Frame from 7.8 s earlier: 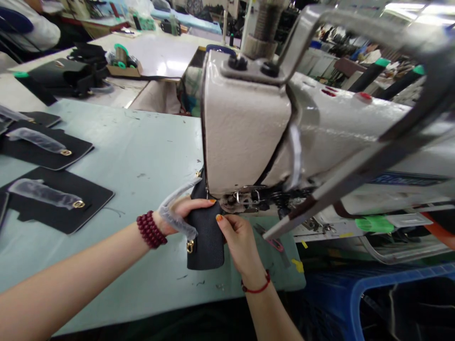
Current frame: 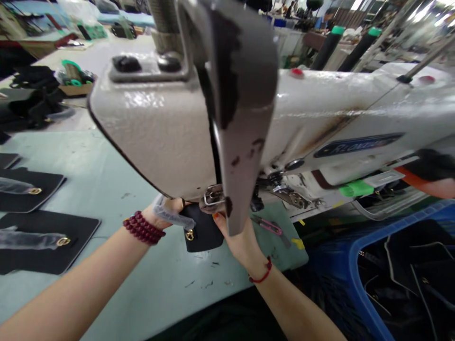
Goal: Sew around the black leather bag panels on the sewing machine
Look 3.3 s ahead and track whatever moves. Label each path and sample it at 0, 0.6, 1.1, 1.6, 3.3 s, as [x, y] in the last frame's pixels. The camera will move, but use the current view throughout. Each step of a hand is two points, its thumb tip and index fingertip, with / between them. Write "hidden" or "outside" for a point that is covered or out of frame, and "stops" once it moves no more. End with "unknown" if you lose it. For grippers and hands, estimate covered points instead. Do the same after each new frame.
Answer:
black leather bag panel with plastic-wrapped handle: [202, 220] [194, 220] [194, 214] [193, 216] [178, 206]
right hand: [215, 214]/[215, 224] [212, 233]/[214, 248] [216, 250]/[216, 254] [216, 239]/[217, 256] [211, 223]/[206, 236]

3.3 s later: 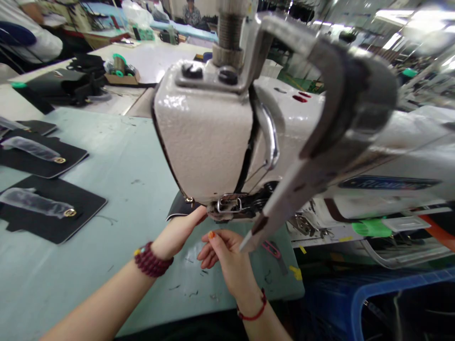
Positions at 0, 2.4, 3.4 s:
black leather bag panel with plastic-wrapped handle: [182, 204] [175, 216] [164, 232]
right hand: [211, 229]/[202, 242] [207, 215]/[204, 236] [214, 218]/[215, 237]

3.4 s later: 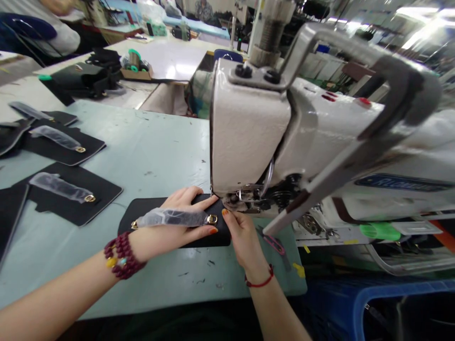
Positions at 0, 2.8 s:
black leather bag panel with plastic-wrapped handle: [178, 222] [188, 206]
left hand: [213, 227]/[215, 203] [201, 216]/[197, 212]

